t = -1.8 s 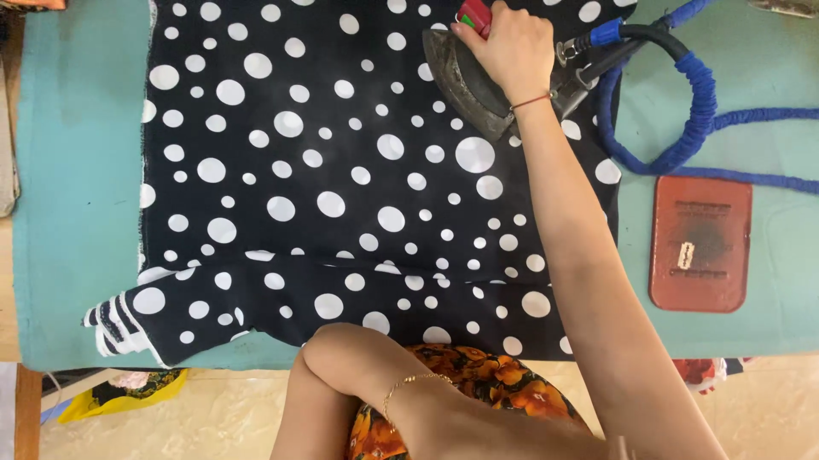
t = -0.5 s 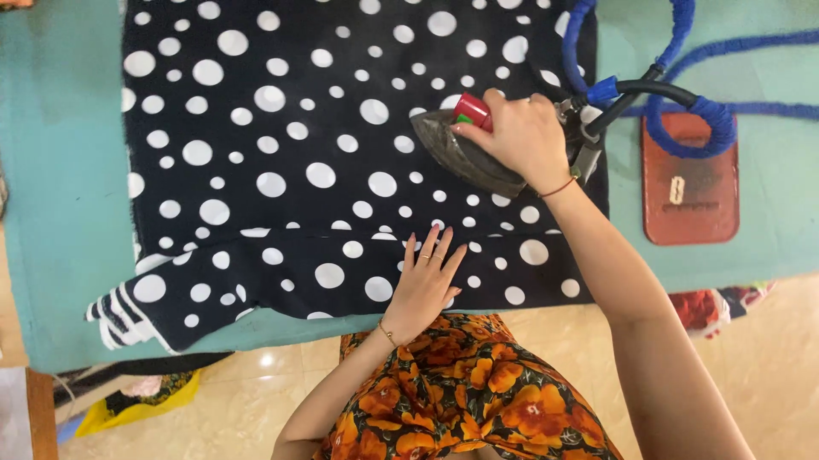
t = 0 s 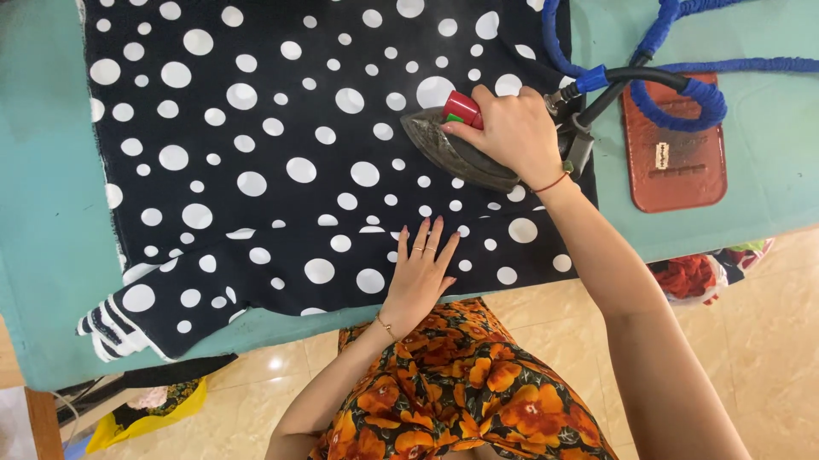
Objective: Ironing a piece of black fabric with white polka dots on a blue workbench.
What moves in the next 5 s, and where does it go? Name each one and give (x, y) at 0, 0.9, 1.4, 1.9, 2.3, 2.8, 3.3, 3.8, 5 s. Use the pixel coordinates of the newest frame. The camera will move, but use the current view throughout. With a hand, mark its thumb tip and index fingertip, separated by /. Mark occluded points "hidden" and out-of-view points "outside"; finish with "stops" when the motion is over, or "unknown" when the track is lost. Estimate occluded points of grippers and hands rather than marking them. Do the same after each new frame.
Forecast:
steam iron with red handle and blue hose: (486, 139) (486, 138) (487, 135) (485, 122) (482, 95) (481, 91) (480, 91) (481, 91) (476, 118)
left hand: (454, 280)/(456, 233) (406, 211)/(404, 192) (396, 198)/(401, 176) (394, 197)/(401, 177) (409, 203)/(398, 180) (402, 200)/(398, 189) (408, 205)/(401, 182) (410, 207)/(402, 187) (419, 218)/(412, 201)
right hand: (443, 129)/(487, 114) (442, 126)/(484, 110) (442, 123)/(476, 88) (445, 97)/(483, 94) (444, 56)/(477, 55) (442, 49)/(478, 50) (446, 44)/(471, 52) (456, 32)/(463, 37) (431, 98)/(458, 83)

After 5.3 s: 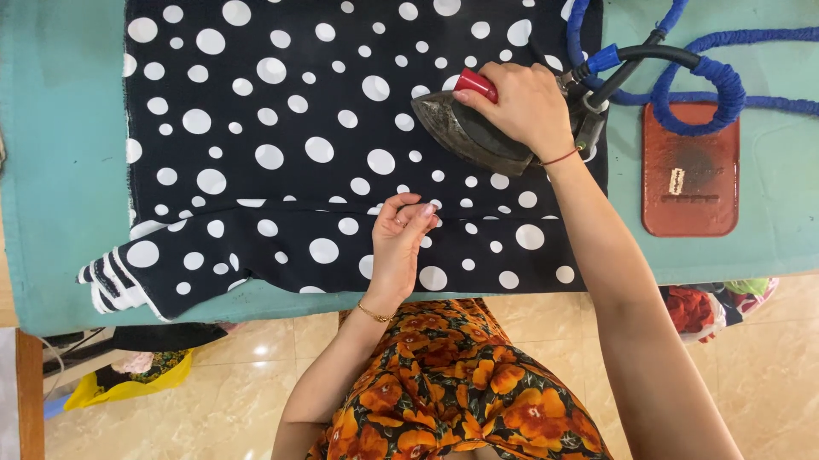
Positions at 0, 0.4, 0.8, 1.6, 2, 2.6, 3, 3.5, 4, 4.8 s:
steam iron with red handle and blue hose: (496, 120) (497, 121) (496, 119) (486, 126) (461, 159) (436, 141) (407, 120) (402, 105) (409, 101) (402, 109)
left hand: (426, 210)/(420, 197) (424, 208)/(415, 205) (427, 207)/(426, 205) (383, 196)/(393, 178) (380, 193)/(391, 187) (377, 197)/(382, 195) (364, 196)/(372, 191) (312, 193)/(338, 219) (337, 200)/(349, 211) (306, 197)/(344, 181)
right hand: (456, 96)/(484, 86) (456, 97)/(485, 86) (455, 94)/(485, 82) (444, 108)/(477, 94) (417, 149)/(452, 131) (396, 131)/(427, 112) (367, 109)/(401, 89) (365, 83)/(399, 66) (378, 82)/(412, 64) (368, 90)/(402, 72)

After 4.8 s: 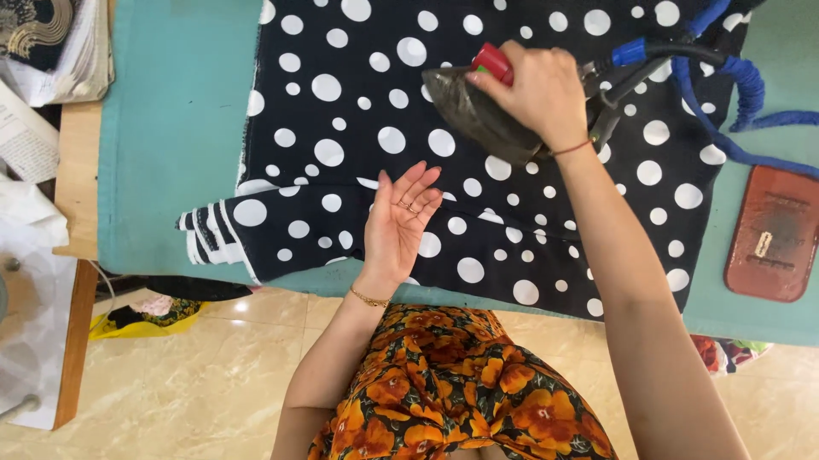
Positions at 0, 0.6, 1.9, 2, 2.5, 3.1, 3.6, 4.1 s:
steam iron with red handle and blue hose: (509, 106) (510, 50) (583, 169) (583, 170) (606, 188) (785, 246) (805, 276) (805, 276)
left hand: (383, 176)/(423, 167) (401, 183)/(409, 182) (491, 279)/(497, 232) (491, 278)/(498, 232) (491, 271)/(497, 232) (494, 272)/(502, 234) (493, 274)/(500, 237) (479, 270)/(486, 232)
right hand: (469, 77)/(506, 65) (476, 9)/outside (546, 153)/(585, 140) (549, 151)/(586, 139) (563, 189)/(588, 161) (768, 222)/(810, 216) (677, 113)/(700, 82) (684, 62)/(707, 31)

